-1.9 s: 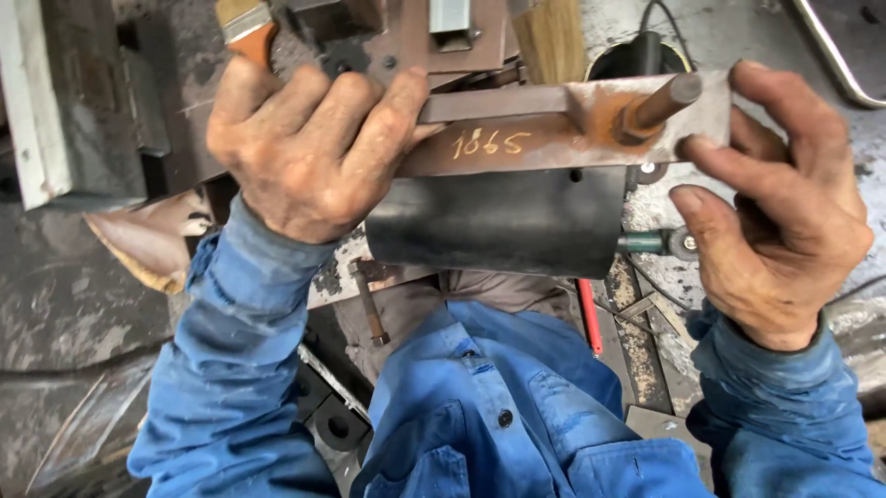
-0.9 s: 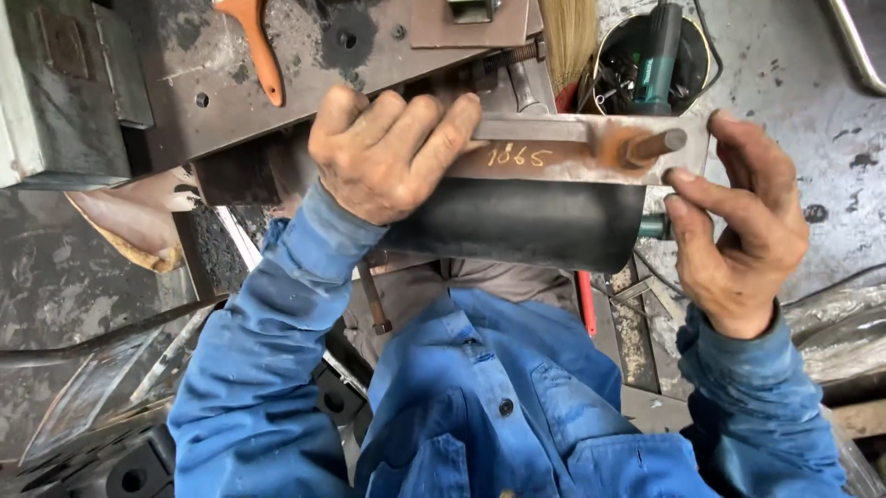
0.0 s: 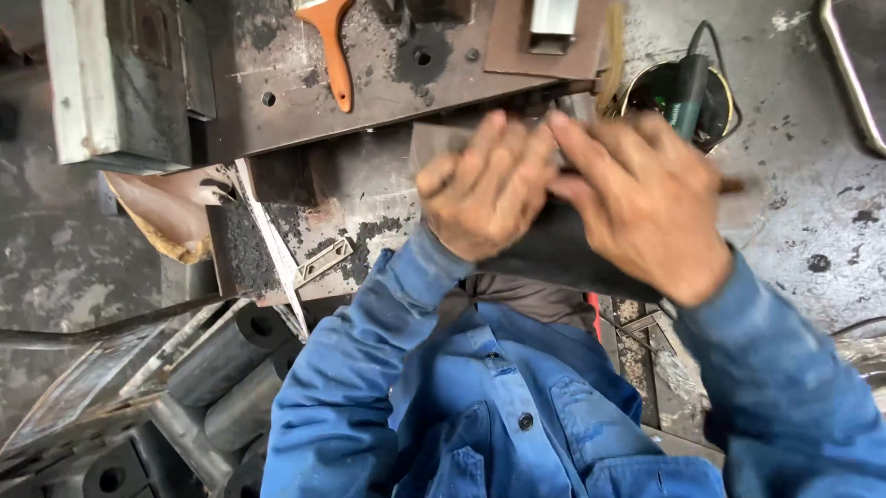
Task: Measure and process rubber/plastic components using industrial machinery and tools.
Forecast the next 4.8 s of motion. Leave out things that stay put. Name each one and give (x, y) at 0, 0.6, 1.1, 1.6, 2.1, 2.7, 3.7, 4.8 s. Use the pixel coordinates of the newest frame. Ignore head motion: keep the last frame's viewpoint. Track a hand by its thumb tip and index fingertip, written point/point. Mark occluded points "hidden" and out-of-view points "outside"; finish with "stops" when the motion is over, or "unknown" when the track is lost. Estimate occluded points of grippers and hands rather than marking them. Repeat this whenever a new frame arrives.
rusty metal template with handle and pins: (561, 163) (548, 179) (508, 194) (500, 188) (487, 289) (531, 324) (514, 205) (484, 199)
black rubber block: (554, 249) (556, 248) (541, 245) (529, 247) (542, 231) (550, 245) (541, 208) (538, 238)
left hand: (547, 155)/(544, 119) (534, 172)/(556, 137) (577, 227)/(568, 207) (513, 247)/(508, 231) (444, 153)/(460, 161) (478, 162)/(480, 180) (424, 236)/(421, 247) (597, 215)/(578, 192)
right hand: (557, 180)/(555, 117) (568, 177)/(567, 141) (533, 189)/(558, 192) (541, 189)/(577, 201) (534, 343)/(537, 322) (528, 391)/(525, 373) (539, 240)/(549, 228) (523, 211)/(556, 222)

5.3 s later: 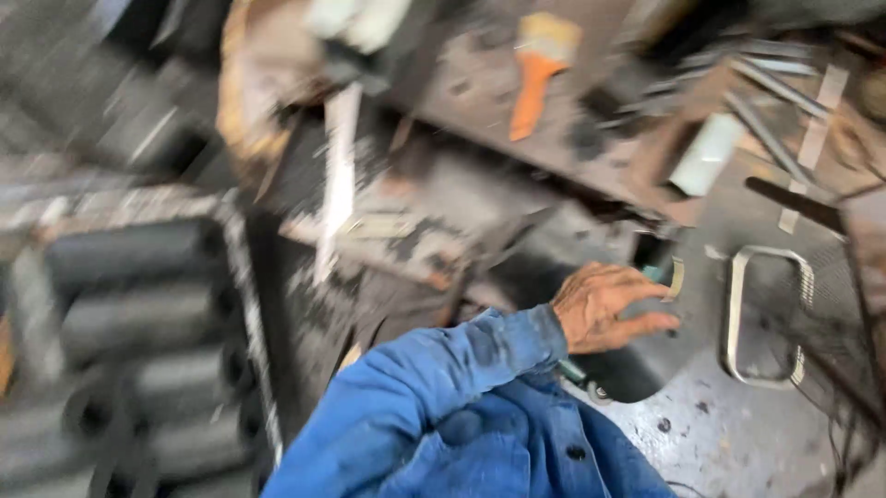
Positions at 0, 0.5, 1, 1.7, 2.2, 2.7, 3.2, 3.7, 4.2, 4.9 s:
rusty metal template with handle and pins: (460, 266) (205, 225) (245, 149) (278, 171) (312, 191) stops
black rubber block: (581, 311) (571, 276) (571, 276) (571, 276) (611, 320) (702, 378) (609, 280) (514, 236) (515, 227) (504, 212)
left hand: (666, 332)/(665, 295) (288, 336)/(251, 295) (234, 246)/(247, 241) (261, 250)/(246, 245) (553, 257)/(538, 233) (602, 274)/(591, 262) (476, 272)/(523, 237) (372, 204)/(400, 200) (384, 189)/(362, 164) (370, 153)/(338, 139)
right hand: (714, 285)/(699, 310) (219, 194)/(234, 233) (253, 118)/(244, 143) (378, 234)/(373, 215) (666, 388)/(662, 378) (746, 461)/(755, 460) (491, 316)/(505, 282) (605, 291)/(608, 277) (591, 270)/(580, 262) (609, 231)/(601, 211)

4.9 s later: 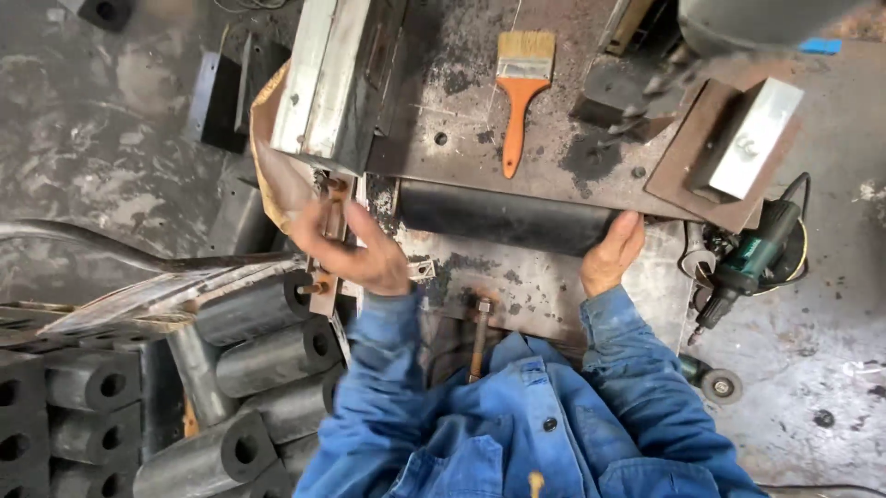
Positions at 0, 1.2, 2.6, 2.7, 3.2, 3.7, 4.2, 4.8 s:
galvanized double square tube: (332, 76) (617, 321) (484, 267) stops
brown plate with square tube: (734, 145) (734, 145) (706, 149) (719, 165) (617, 294) (612, 216) stops
long rusty clamp bolt: (479, 340) (479, 340) (468, 325) (466, 328) (471, 333) stops
left hand: (345, 204)/(315, 200) (542, 339)/(612, 302) (453, 357)/(470, 369) (454, 363)/(469, 367) (472, 373)/(475, 368) (477, 376)/(473, 377) (474, 376)/(470, 377) (464, 372)/(469, 374)
right hand: (631, 212)/(625, 189) (675, 362)/(684, 338) (736, 119)/(768, 100) (717, 146)/(772, 117) (644, 281)/(620, 269) (643, 212)/(620, 199) (720, 218)/(732, 201) (716, 211)/(699, 211)

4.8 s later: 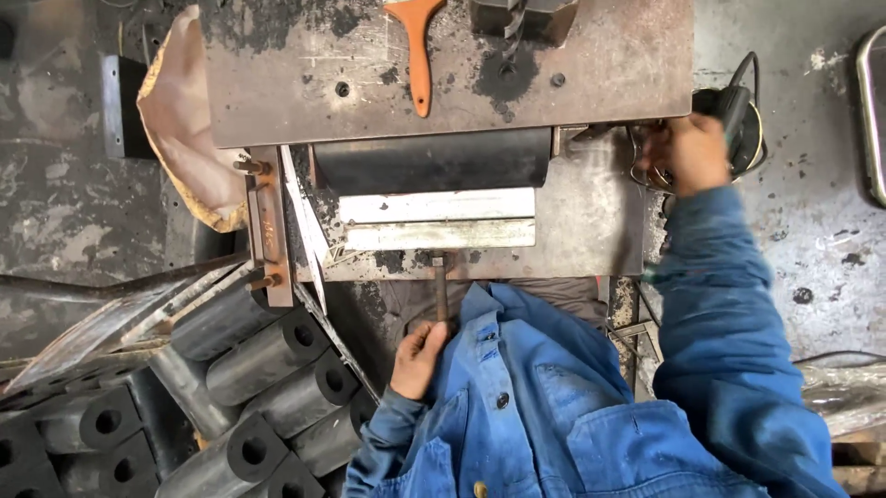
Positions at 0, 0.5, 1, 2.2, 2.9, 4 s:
open-end steel wrench: (642, 166) (642, 166) (642, 166) (613, 158) (608, 154) (671, 183)
dark threaded clamp screw: (616, 129) (584, 135) (565, 141) (565, 150) (561, 161) (585, 134)
left hand: (443, 328)/(452, 329) (447, 327)/(440, 334) (453, 325)/(460, 338) (466, 327)/(469, 340) (471, 337)/(474, 341) (460, 327)/(454, 345)
right hand: (663, 107)/(648, 113) (664, 112)/(654, 101) (654, 123)/(648, 125) (621, 147)/(638, 120) (622, 142)/(635, 117) (667, 218)/(671, 218)

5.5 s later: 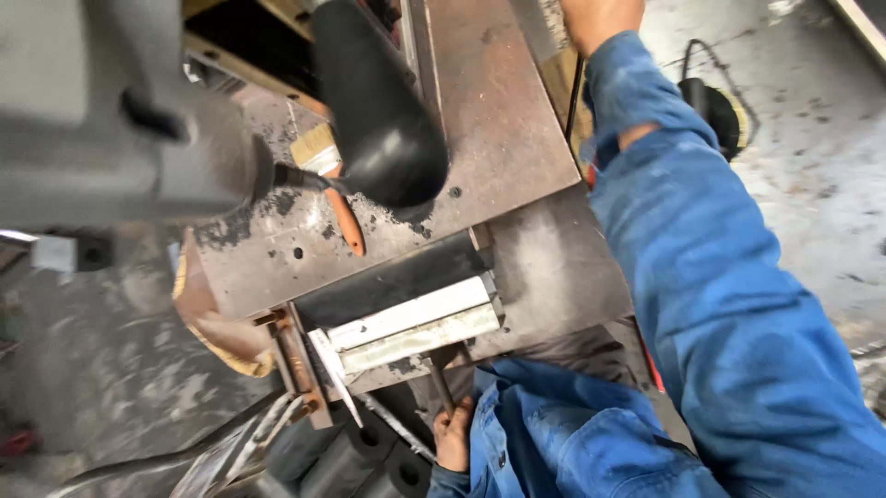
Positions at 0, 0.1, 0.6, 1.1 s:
long rusty clamp bolt: (442, 387) (447, 381) (469, 379) (437, 372)
left hand: (468, 409)/(470, 412) (469, 409)/(466, 409) (489, 392)/(492, 401) (394, 420)/(437, 375)

